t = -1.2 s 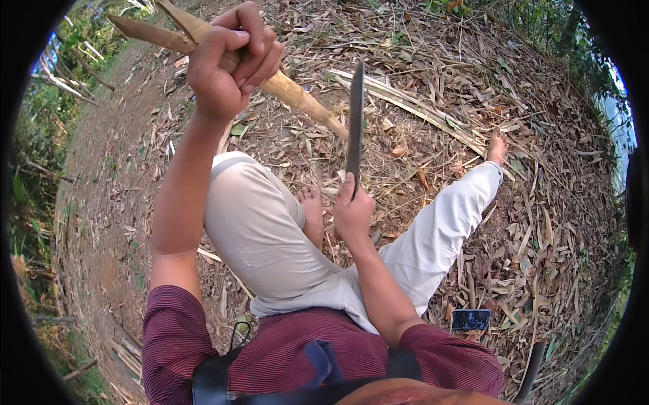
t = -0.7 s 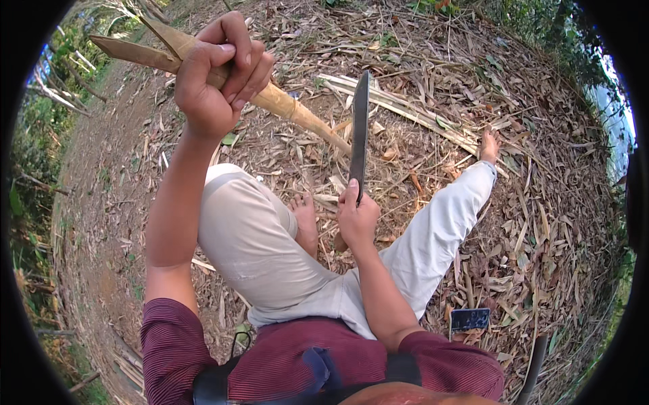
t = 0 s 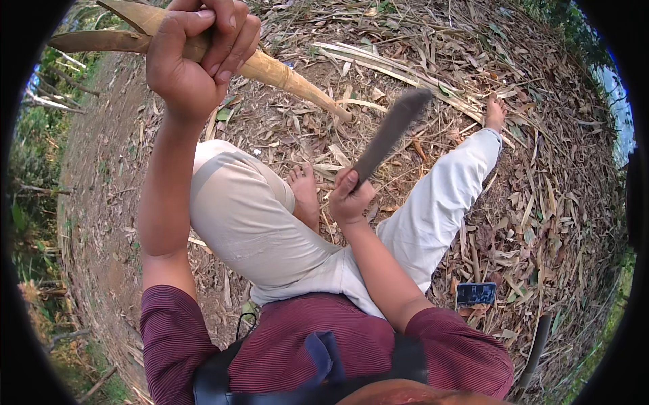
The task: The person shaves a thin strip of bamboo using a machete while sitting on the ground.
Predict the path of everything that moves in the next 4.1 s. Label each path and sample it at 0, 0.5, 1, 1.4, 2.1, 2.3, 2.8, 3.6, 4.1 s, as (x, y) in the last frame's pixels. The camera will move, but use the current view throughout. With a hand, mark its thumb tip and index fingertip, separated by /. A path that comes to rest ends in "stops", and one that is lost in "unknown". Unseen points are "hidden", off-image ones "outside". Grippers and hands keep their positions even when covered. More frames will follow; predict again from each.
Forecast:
bamboo stick with forked end: (264, 69) (267, 65) (259, 57) (258, 58) (259, 65) (259, 74) (271, 63) (245, 61) (257, 69)
dark-bladed machete: (382, 145) (342, 119) (349, 131) (359, 150) (333, 117) (324, 115) (414, 102) (467, 136) (306, 106)
left hand: (202, 9)/(217, 24) (194, 11)/(213, 16) (188, 6)/(204, 2) (186, 3)/outside (75, 113)/(215, 11) (76, 116)/(200, 51) outside/(217, 41) outside/(189, 34) outside/(200, 23)
right hand: (347, 166)/(339, 177) (344, 157)/(340, 169) (339, 157)/(338, 172) (349, 163)/(342, 175) (331, 153)/(327, 168) (325, 156)/(322, 169) (336, 174)/(320, 181) (331, 174)/(320, 183) (333, 164)/(330, 172)

